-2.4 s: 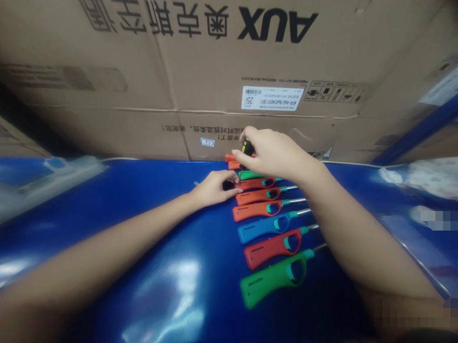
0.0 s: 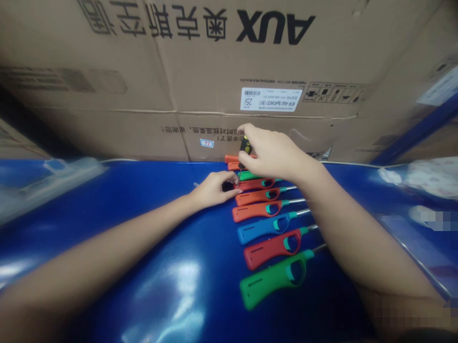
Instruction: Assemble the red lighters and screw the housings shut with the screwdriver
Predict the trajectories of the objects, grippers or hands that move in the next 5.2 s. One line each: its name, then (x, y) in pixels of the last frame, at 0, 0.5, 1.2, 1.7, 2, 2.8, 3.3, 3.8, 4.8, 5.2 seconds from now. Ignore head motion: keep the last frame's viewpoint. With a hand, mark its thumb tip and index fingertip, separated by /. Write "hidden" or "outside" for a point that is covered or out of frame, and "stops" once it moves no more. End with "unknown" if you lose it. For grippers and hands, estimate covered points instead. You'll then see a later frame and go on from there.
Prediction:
black and yellow screwdriver: (245, 150) (270, 148) (275, 151) (276, 152) (276, 152) (252, 145) (252, 147) (253, 146) (244, 143) (249, 144)
left hand: (241, 191)/(238, 187) (240, 185)/(238, 187) (241, 174)/(236, 177) (204, 175)/(199, 178) (200, 179)/(197, 179) (244, 180)/(249, 170) (247, 180)/(247, 172) stops
right hand: (241, 152)/(240, 137) (261, 152)/(272, 149) (266, 159)/(275, 153) (268, 160)/(276, 154) (268, 161)/(277, 156) (246, 144)/(251, 142) (246, 145)/(251, 143) (247, 145)/(252, 143) (241, 140)/(244, 138) (243, 143)/(250, 142)

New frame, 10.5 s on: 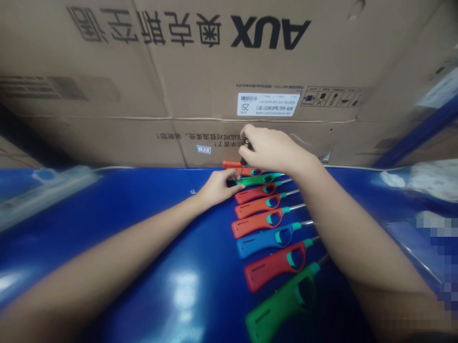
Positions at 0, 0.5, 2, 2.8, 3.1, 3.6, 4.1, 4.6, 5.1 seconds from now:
black and yellow screwdriver: (245, 149) (247, 148) (244, 148) (245, 148) (270, 140) (277, 147) stops
left hand: (244, 187)/(240, 182) (244, 186)/(240, 183) (244, 186)/(240, 181) (244, 186)/(240, 181) (243, 184)/(240, 182) (243, 182)/(241, 184) (247, 179)/(240, 181) stops
right hand: (243, 147)/(244, 141) (243, 147)/(246, 140) (242, 150)/(242, 144) (244, 149)/(241, 143) (266, 143)/(269, 144) (278, 150)/(278, 146) (277, 155)/(276, 151) stops

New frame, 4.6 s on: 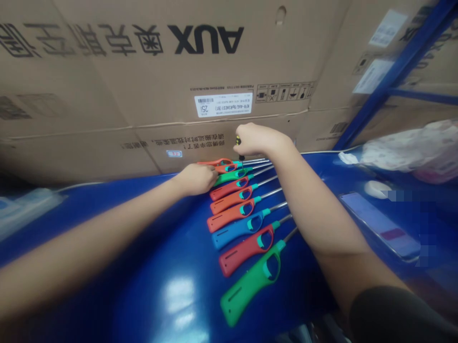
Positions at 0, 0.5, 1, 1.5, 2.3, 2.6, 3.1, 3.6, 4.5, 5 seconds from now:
black and yellow screwdriver: (240, 144) (239, 145) (240, 145) (239, 144) (240, 145) (233, 121) (231, 115) (214, 126) (202, 129) (195, 136)
green utility lighter: (252, 282) (252, 282) (252, 282) (252, 282) (251, 257) (243, 259) (227, 258) stops
red utility lighter: (247, 249) (247, 249) (247, 249) (247, 249) (250, 234) (244, 234) (228, 234) stops
blue utility lighter: (238, 229) (238, 229) (238, 229) (238, 229) (240, 218) (242, 214) (220, 218) stops
orange utility lighter: (231, 213) (231, 213) (231, 213) (231, 213) (228, 206) (236, 200) (215, 204) stops
orange utility lighter: (231, 200) (231, 200) (231, 200) (231, 200) (229, 195) (228, 189) (217, 190) stops
left hand: (216, 178)/(209, 184) (218, 176)/(209, 183) (189, 176)/(181, 181) (179, 190)/(177, 186) (240, 273)/(260, 237) (238, 232)/(246, 202) (218, 181)/(215, 173) (215, 181)/(211, 170) (217, 184)/(211, 170) (205, 177)/(206, 170)
right hand: (240, 151)/(241, 148) (239, 151)/(240, 149) (241, 151)/(244, 151) (239, 152)/(243, 153) (238, 153)/(245, 152) (224, 126)/(239, 126) (222, 115)/(229, 119) (203, 126)/(209, 130) (191, 131)/(199, 135) (184, 137)/(191, 139)

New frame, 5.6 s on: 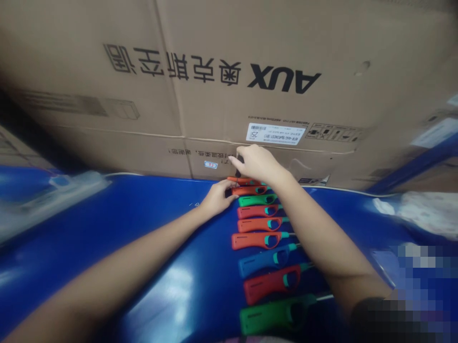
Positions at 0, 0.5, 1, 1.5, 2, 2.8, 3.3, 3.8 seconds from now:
right hand: (231, 158)/(238, 162) (240, 164)/(246, 163) stops

